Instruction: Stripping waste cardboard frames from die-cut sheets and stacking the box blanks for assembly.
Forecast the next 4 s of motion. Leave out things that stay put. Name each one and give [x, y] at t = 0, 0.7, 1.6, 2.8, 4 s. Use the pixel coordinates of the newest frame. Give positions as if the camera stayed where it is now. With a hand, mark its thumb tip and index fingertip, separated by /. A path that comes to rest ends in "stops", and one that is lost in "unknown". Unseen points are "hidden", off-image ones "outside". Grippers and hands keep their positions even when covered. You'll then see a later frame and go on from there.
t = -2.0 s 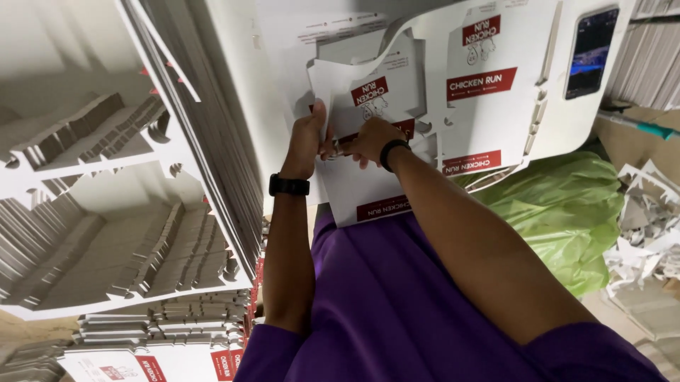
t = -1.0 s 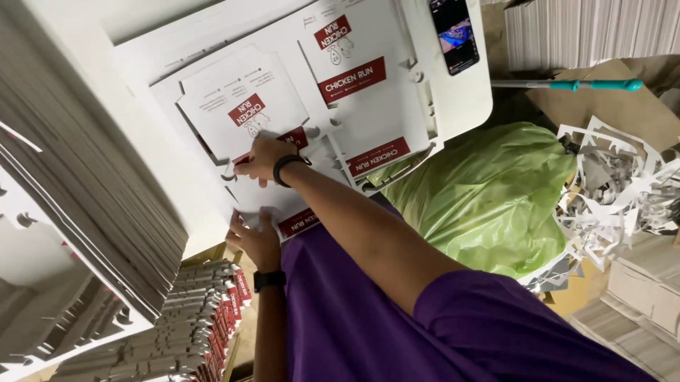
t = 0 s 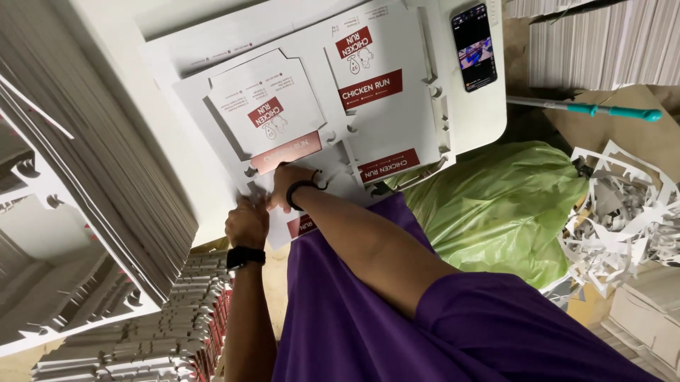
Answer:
white cardboard waste frame bunch: [336, 125] [339, 123] [343, 111] stops
left hand: [264, 201]/[254, 210] [277, 219]/[260, 228] [300, 220]/[301, 224] [300, 222]/[295, 224] [286, 215]/[289, 226]
right hand: [270, 205]/[285, 203] [270, 208]/[284, 208] [297, 224]/[314, 215] [287, 232]/[307, 227] [289, 222]/[302, 205]

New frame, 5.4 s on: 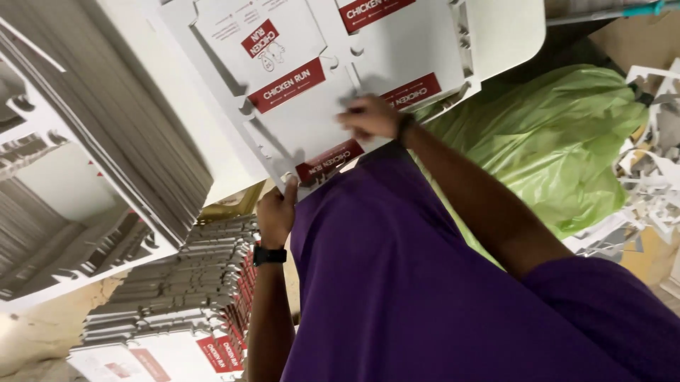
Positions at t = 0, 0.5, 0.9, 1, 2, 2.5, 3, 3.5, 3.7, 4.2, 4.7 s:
left hand: [292, 180]/[291, 202] [340, 149]/[344, 106] [339, 155]/[350, 87] [334, 153]/[348, 88] [345, 160]/[344, 90] [329, 150]/[348, 90] [346, 164]/[349, 89] [339, 145]/[349, 86] [371, 148]/[331, 77] [372, 146]/[333, 75] [359, 142]/[334, 77]
right hand: [334, 129]/[338, 130] [382, 145]/[357, 165] [390, 149]/[339, 166] [382, 152]/[339, 162] [340, 177]/[338, 177] [359, 156]/[348, 160] [372, 157]/[362, 169] [391, 135]/[371, 147] [386, 126]/[369, 148] [382, 118]/[364, 130] [380, 129]/[368, 149]

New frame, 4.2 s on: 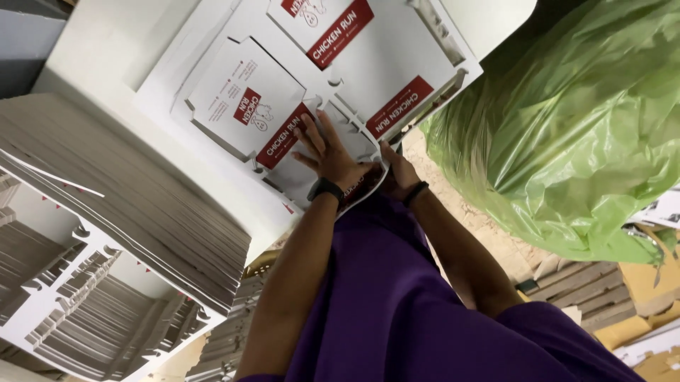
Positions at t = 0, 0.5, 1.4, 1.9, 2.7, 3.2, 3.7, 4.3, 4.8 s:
white cardboard waste frame bunch: [323, 87] [325, 89] [331, 83] [333, 81] [331, 85] [324, 85] [327, 82] [297, 55] [310, 120]
left hand: [378, 165]/[316, 113] [364, 165]/[318, 114] [366, 164]/[320, 109] [342, 160]/[306, 114] [266, 176]/[258, 157] [254, 178]/[245, 157] [249, 179]/[237, 152] [171, 308]/[126, 255] [252, 230]/[236, 200]
right hand: [377, 135]/[368, 151] [383, 145]/[379, 166] [394, 145]/[397, 176] [400, 137]/[403, 172] [413, 155]/[426, 161] [432, 10]/outside outside outside [418, 17]/[387, 3]

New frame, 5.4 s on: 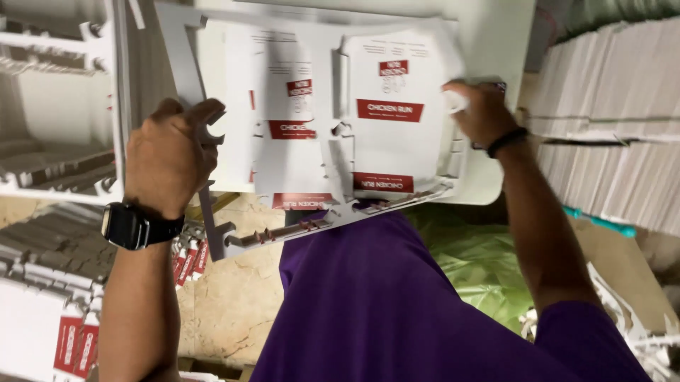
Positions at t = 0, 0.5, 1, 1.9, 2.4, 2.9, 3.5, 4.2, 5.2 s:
white cardboard waste frame bunch: [324, 125] [138, 45] outside outside outside outside outside outside hidden
Chicken Run box blank bunch: [295, 129] [295, 129] [295, 129] [295, 129] [295, 129] [295, 129] [295, 129] [275, 103] [120, 118]
left hand: [199, 141]/[220, 112] outside outside outside [13, 185]/outside [37, 173]/outside outside [263, 173]/[264, 177] outside/[2, 270]
right hand: [459, 116]/[446, 91] outside outside outside outside outside [389, 236]/[383, 241] [410, 238]/[411, 237] [398, 229]/[400, 224]

